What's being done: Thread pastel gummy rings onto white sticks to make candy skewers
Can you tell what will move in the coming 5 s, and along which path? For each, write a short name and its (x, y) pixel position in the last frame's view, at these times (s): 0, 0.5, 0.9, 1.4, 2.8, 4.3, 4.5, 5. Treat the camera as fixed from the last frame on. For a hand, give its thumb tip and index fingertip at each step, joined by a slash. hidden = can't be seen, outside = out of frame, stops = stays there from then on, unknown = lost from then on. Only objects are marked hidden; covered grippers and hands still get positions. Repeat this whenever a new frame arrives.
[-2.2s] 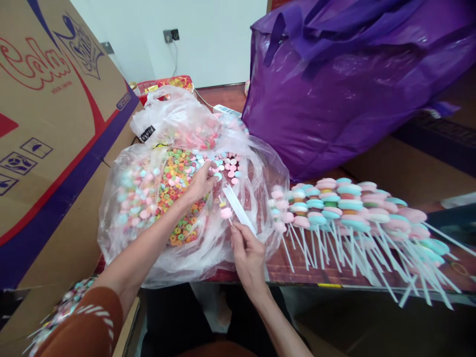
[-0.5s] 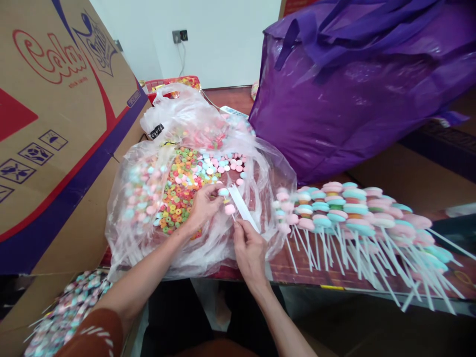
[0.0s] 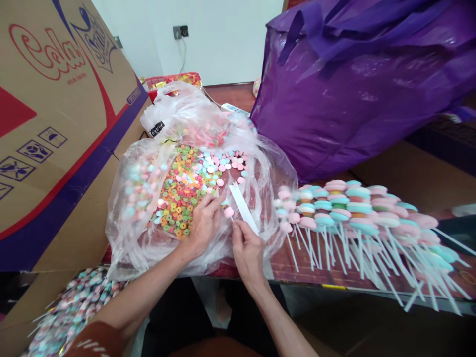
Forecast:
blue candy disc: (225, 196) (227, 202) (224, 202) (223, 201) (226, 199) (217, 201) (217, 202) (230, 214)
yellow gummy ring: hidden hidden hidden (205, 181) (217, 188) (212, 190) (213, 192) (227, 209)
left hand: (219, 208)/(229, 199) (202, 189)/(212, 189) (203, 193)/(208, 195) (204, 186)/(208, 184) (219, 189)/(221, 190) (214, 195)/(216, 192) (216, 197)/(215, 192) (235, 208)/(227, 206)
right hand: (235, 225)/(228, 224) (238, 223)/(232, 228) (236, 224)/(229, 228) (236, 224)/(229, 228) (237, 223)/(231, 227) (232, 226)/(227, 229) (230, 227)/(225, 231) (232, 229)/(228, 235)

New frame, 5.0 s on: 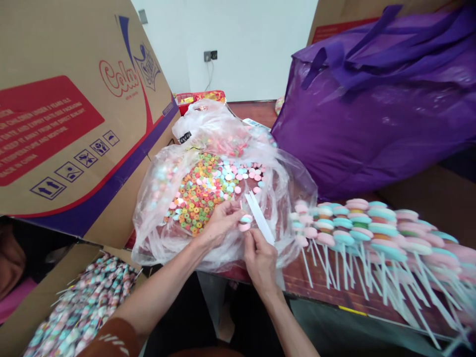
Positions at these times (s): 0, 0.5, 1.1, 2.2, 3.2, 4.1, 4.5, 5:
white stick with candies: (245, 225) (251, 220) (251, 220) (239, 223) (243, 224) (440, 245) hidden hidden
blue candy disc: (246, 219) (250, 213) (249, 212) (236, 215) (242, 219) hidden hidden hidden
yellow gummy ring: (244, 213) (248, 207) (246, 206) (232, 209) hidden hidden hidden hidden
pink candy disc: hidden hidden hidden (227, 199) (240, 212) hidden hidden hidden
left hand: (252, 213)/(244, 211) (241, 190)/(242, 193) (242, 176)/(246, 175) (229, 196)/(231, 195) (241, 213)/(245, 208) (246, 212)/(249, 205) (239, 195)/(244, 196) (242, 188)/(247, 186)
right hand: (247, 233)/(242, 239) (256, 230)/(250, 235) (257, 230)/(249, 235) (245, 233)/(240, 236) (248, 231)/(243, 241) (460, 264)/(433, 259) (334, 241)/(321, 232) (268, 226)/(262, 227)

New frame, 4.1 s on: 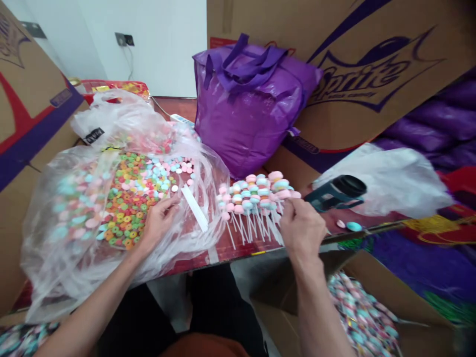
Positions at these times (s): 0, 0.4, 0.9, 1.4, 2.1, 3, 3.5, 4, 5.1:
white skewer stick: hidden hidden hidden (196, 207) (175, 216) (166, 222) (168, 223) (170, 220) (164, 237)
pink candy disc: hidden hidden hidden hidden (162, 203) (157, 216) (154, 220) (155, 221) (145, 224)
left hand: (179, 207)/(182, 199) (172, 192)/(178, 192) (175, 184)/(180, 182) (186, 173)/(189, 166) (164, 203)/(166, 200) (157, 216)/(163, 211) (160, 223)/(157, 220) (161, 222)/(158, 219) (147, 220)/(148, 218)
right hand: (290, 203)/(283, 204) (236, 211)/(230, 206) (201, 213)/(198, 215) (203, 211)/(200, 213) (182, 230)/(177, 229) (174, 233)/(169, 229) (174, 233)/(169, 228) (177, 234)/(173, 230) (174, 252)/(170, 256)

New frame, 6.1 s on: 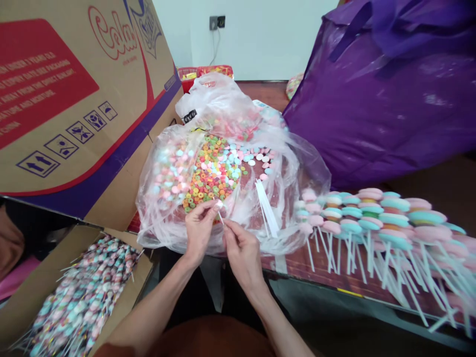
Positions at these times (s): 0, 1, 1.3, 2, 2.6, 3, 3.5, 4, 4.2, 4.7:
white skewer stick: (222, 219) (236, 212) (235, 210) (230, 205) (225, 209) (228, 210) (241, 204) (240, 205) (244, 204) (245, 204)
pink candy disc: (219, 204) (235, 211) (235, 208) (229, 202) (224, 206) (231, 214) (243, 210) (241, 210) (245, 209) (247, 210)
orange gummy ring: hidden hidden (221, 181) (218, 185) (216, 191) (227, 207) (241, 204) (240, 204) (244, 203) (246, 203)
left hand: (221, 207)/(220, 204) (219, 188)/(222, 189) (224, 184)/(222, 186) (222, 188)/(218, 187) (218, 189)/(214, 187) (232, 206)/(225, 202) (233, 172)/(236, 178) (235, 170)/(241, 166) (239, 167)/(239, 170) (230, 181)/(233, 178)
right hand: (226, 226)/(217, 220) (242, 226)/(234, 219) (241, 223)/(233, 216) (237, 218)/(228, 212) (232, 220)/(223, 219) (233, 219)/(228, 225) (246, 219)/(239, 222) (246, 219)/(238, 221) (248, 219)/(240, 221) (250, 218)/(243, 222)

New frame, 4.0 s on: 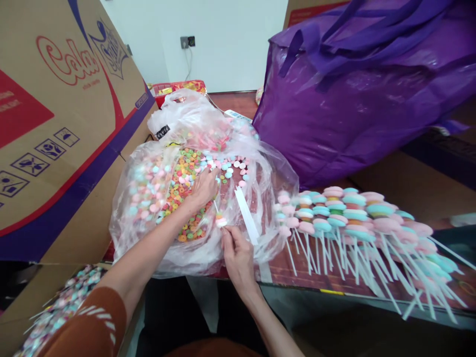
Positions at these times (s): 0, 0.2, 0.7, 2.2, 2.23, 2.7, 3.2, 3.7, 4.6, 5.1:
white skewer stick: (219, 217) (223, 216) (224, 217) (207, 224) (206, 224) (204, 226) (208, 227) (214, 225) (211, 226) (205, 227)
pink candy disc: (221, 222) (224, 221) (225, 222) (210, 228) (209, 228) (206, 230) (209, 228) (215, 228) (213, 229) (207, 230)
orange gummy ring: (219, 216) (223, 215) (224, 215) (206, 222) (205, 222) (203, 224) hidden hidden hidden hidden
blue candy disc: hidden hidden (208, 190) (194, 204) (194, 204) (196, 209) (206, 220) (210, 217) (207, 217) (200, 219)
left hand: (213, 182)/(219, 176) (217, 178)/(219, 180) (207, 194)/(211, 191) (198, 209)/(197, 199) (197, 209)/(197, 199) (195, 214)/(199, 204) (200, 225)/(210, 214) (193, 202)/(198, 203) (194, 205)/(198, 203) (196, 207)/(194, 205)
right hand: (225, 232)/(219, 234) (227, 231)/(221, 234) (229, 231)/(224, 235) (215, 240)/(208, 241) (215, 239)/(208, 241) (209, 237)/(208, 247) (211, 233)/(211, 247) (219, 235)/(217, 244) (217, 237)/(213, 242) (212, 238)/(206, 241)

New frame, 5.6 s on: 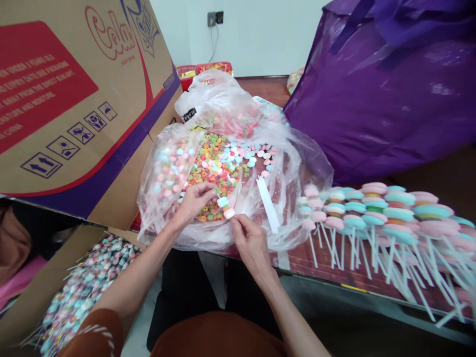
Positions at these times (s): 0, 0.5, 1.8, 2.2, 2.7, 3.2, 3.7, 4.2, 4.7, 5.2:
white skewer stick: (227, 210) (225, 208) (251, 202) (251, 201) (256, 202) (250, 202) (233, 211) stops
pink candy disc: (229, 213) (226, 210) (251, 206) (253, 206) (256, 206) (251, 206) (235, 214) stops
blue candy disc: (222, 202) (221, 199) (249, 194) (250, 194) (255, 195) (250, 194) (230, 202) stops
green gummy ring: (216, 189) (215, 190) (249, 188) (250, 187) (255, 187) (248, 186) (227, 196) (225, 196) hidden hidden
blue candy disc: hidden hidden hidden hidden hidden (243, 162) (222, 187) (223, 190) (225, 195) (226, 195)
left hand: (220, 192)/(219, 190) (217, 189)/(217, 187) (247, 163)/(254, 165) (254, 156)/(260, 150) (261, 157)/(268, 156) (247, 164)/(247, 164) (224, 187)/(224, 182) (221, 192)/(225, 184) (223, 197)/(230, 190) (225, 197)/(225, 189)
right hand: (234, 219)/(227, 223) (231, 218)/(225, 223) (254, 212)/(249, 224) (256, 212)/(250, 225) (259, 212)/(253, 226) (254, 213)/(247, 221) (239, 223)/(233, 227) (235, 221)/(228, 225) (235, 217)/(231, 225) (240, 218)/(232, 224)

